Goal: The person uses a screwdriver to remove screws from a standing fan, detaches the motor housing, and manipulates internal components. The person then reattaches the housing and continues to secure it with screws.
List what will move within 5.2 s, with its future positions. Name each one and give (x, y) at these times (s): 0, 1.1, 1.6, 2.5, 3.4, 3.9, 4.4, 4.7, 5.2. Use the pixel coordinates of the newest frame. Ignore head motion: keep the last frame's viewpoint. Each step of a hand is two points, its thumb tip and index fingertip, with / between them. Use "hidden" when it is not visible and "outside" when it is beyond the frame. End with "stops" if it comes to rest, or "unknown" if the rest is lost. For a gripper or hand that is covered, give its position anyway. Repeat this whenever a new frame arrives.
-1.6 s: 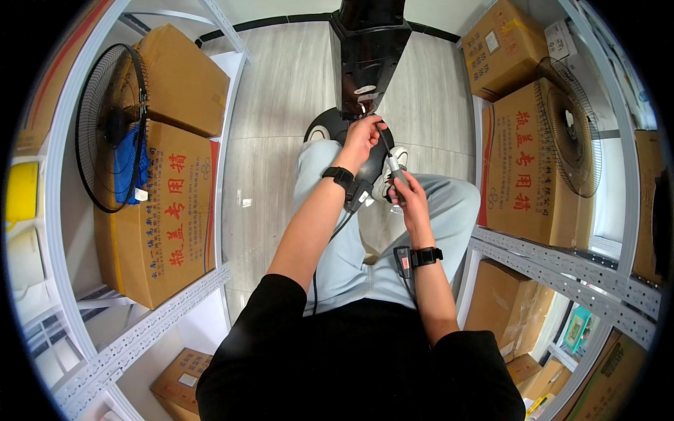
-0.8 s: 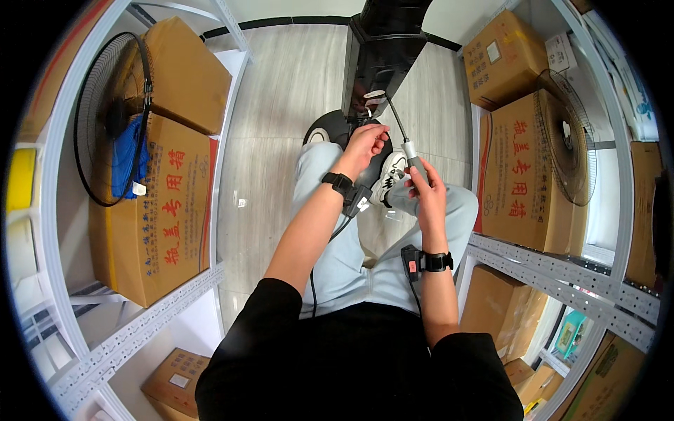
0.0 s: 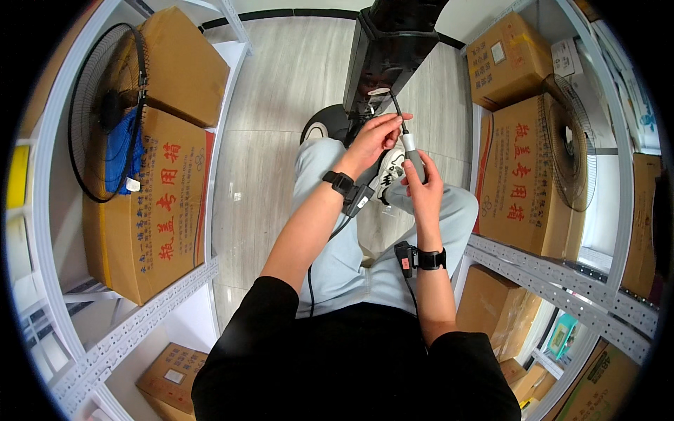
gray and white screwdriver: (408, 142) (408, 141) (405, 142) (408, 142) (409, 142) (409, 143) (407, 144) (407, 143) (411, 155)
left hand: (398, 120)/(411, 119) (399, 120)/(407, 124) (400, 120)/(407, 124) (397, 120)/(404, 120) (396, 119)/(403, 119) (396, 119)/(403, 119) (393, 118)/(401, 117) (393, 116)/(400, 116) (385, 112)/(394, 113)
right hand: (407, 162)/(414, 151) (418, 156)/(408, 153) (427, 160)/(407, 158) (431, 161)/(409, 162) (434, 163)/(421, 154) (433, 162)/(414, 158) (421, 165)/(409, 161) (422, 161)/(410, 157) (413, 175)/(419, 166)

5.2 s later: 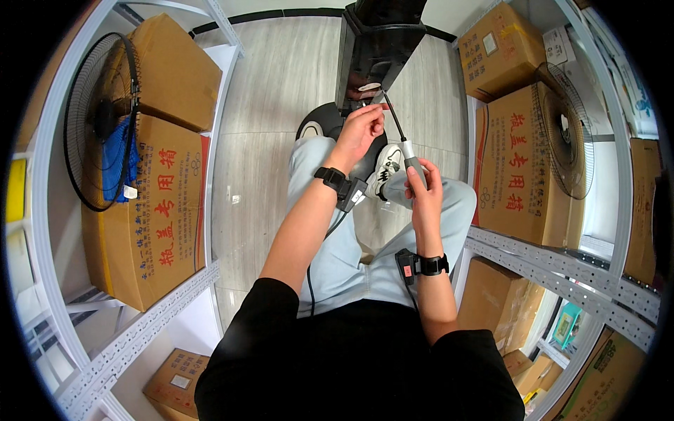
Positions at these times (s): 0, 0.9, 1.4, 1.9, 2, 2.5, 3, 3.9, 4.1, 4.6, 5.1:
gray and white screwdriver: (406, 149) (387, 161) (377, 142) stops
left hand: (378, 108)/(388, 108) (340, 110)/(351, 114) (350, 105)/(364, 111) (353, 104)/(368, 108) (355, 104)/(368, 109) (364, 109)/(370, 119) (369, 116)/(368, 125) (367, 118)/(373, 121) stops
right hand: (409, 170)/(415, 160) (393, 182)/(400, 171) (387, 160)/(388, 155) (385, 157)/(377, 156) (381, 157)/(379, 152) (371, 163)/(384, 153) (386, 160)/(380, 159) (389, 159)/(373, 161) (392, 160)/(376, 160) (395, 159)/(379, 154) (394, 158)/(379, 153)

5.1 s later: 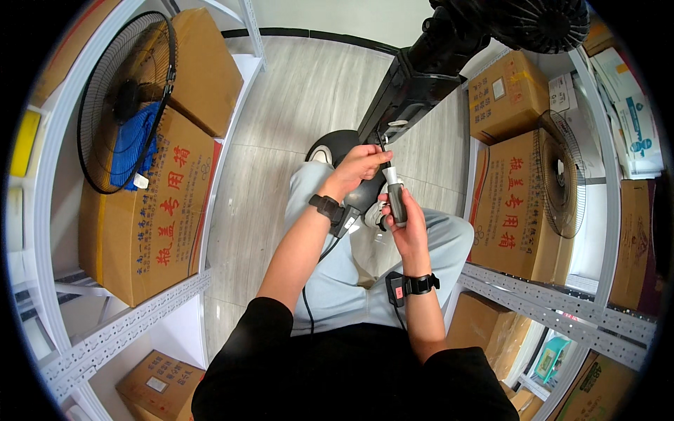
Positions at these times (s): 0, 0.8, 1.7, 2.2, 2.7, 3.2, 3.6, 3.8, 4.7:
gray and white screwdriver: (391, 176) (391, 176) (389, 177) (389, 177) (395, 192) (411, 190) (412, 169) (410, 162) (402, 153)
left hand: (388, 152)/(393, 157) (387, 152)/(390, 158) (385, 152)/(392, 156) (377, 152)/(392, 146) (371, 138)/(386, 142) (358, 135)/(365, 144) (355, 134)/(363, 137) (359, 122)/(364, 121) (371, 95)/(367, 100)
right hand: (407, 190)/(392, 185) (406, 192)/(393, 184) (399, 196)/(390, 185) (395, 196)/(389, 186) (395, 213)/(399, 198) (409, 215)/(416, 196) (419, 192)/(415, 176) (426, 184)/(407, 172) (399, 176)/(406, 159)

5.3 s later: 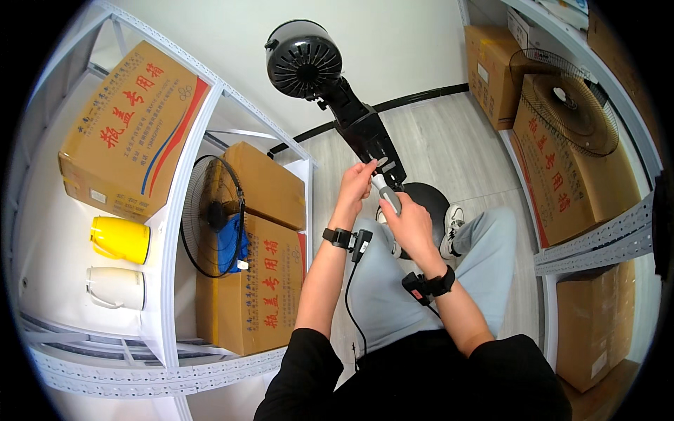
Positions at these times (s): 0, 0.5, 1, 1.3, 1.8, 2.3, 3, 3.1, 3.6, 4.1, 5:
gray and white screwdriver: (379, 182) (384, 182) (383, 181) (383, 183) (385, 181) (384, 181) (385, 183) (386, 184) (387, 183) (385, 186) (394, 194)
left hand: (373, 161)/(373, 172) (378, 159)/(378, 172) (377, 159)/(378, 174) (374, 158)/(377, 174) (377, 157)/(382, 170) (375, 157)/(380, 168) (374, 157)/(378, 168) (373, 157)/(378, 168) (373, 156)/(377, 167) (370, 157)/(375, 168) (364, 161)/(372, 158)
right hand: (382, 200)/(392, 203) (392, 203)/(407, 196) (393, 211)/(398, 192) (392, 216)/(400, 198) (392, 206)/(403, 190) (395, 210)/(403, 196) (397, 209)/(408, 199) (394, 208)/(408, 193) (395, 210)/(404, 197) (393, 213)/(402, 198) (402, 220)/(409, 202)

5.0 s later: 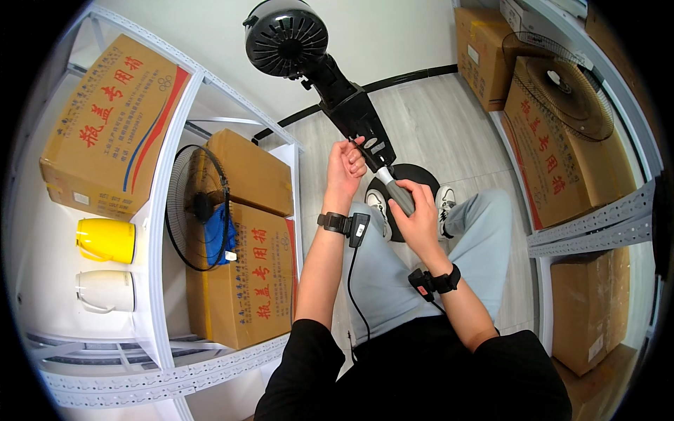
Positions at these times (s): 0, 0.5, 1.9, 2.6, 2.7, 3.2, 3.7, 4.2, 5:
gray and white screwdriver: (384, 176) (412, 160) (398, 143) stops
left hand: (351, 143)/(359, 140) (354, 147)/(360, 145) (384, 121)/(390, 129) (385, 121)/(393, 131) (386, 121)/(393, 131) (385, 123)/(392, 132) (385, 122)/(392, 130) (384, 126)/(388, 134) (383, 127)/(392, 136)
right hand: (394, 202)/(401, 184) (421, 184)/(429, 167) (411, 168)/(421, 153) (412, 164)/(426, 154) (413, 163)/(425, 155) (414, 170)/(421, 164) (413, 166)/(424, 155) (409, 172)/(421, 153) (403, 170)/(414, 154)

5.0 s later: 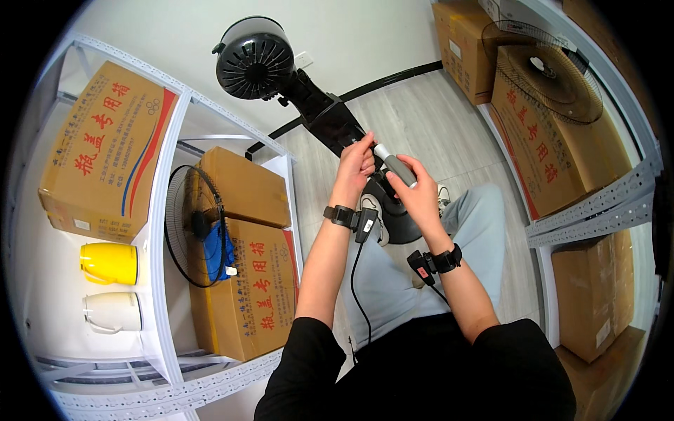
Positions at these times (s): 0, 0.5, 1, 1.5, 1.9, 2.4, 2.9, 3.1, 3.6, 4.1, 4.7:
gray and white screwdriver: (381, 153) (380, 153) (380, 153) (380, 153) (378, 155) (393, 175) (358, 157) (345, 149) (348, 141) (343, 146) (352, 146)
left hand: (366, 133)/(376, 141) (365, 133)/(375, 139) (363, 134)/(373, 140) (364, 133)/(372, 140) (362, 137)/(376, 137) (351, 133)/(366, 136) (306, 145)/(311, 141) (298, 137)/(304, 134) (314, 120)/(324, 128) (320, 119)/(333, 118) (323, 118)/(335, 121)
right hand: (388, 175)/(398, 158) (390, 173)/(396, 157) (392, 171)/(395, 155) (392, 169)/(394, 155) (390, 168)/(390, 157) (403, 192)/(405, 175) (373, 180)/(376, 159) (358, 171)/(362, 150) (369, 144)/(353, 146) (347, 170)/(351, 143) (358, 167)/(358, 148)

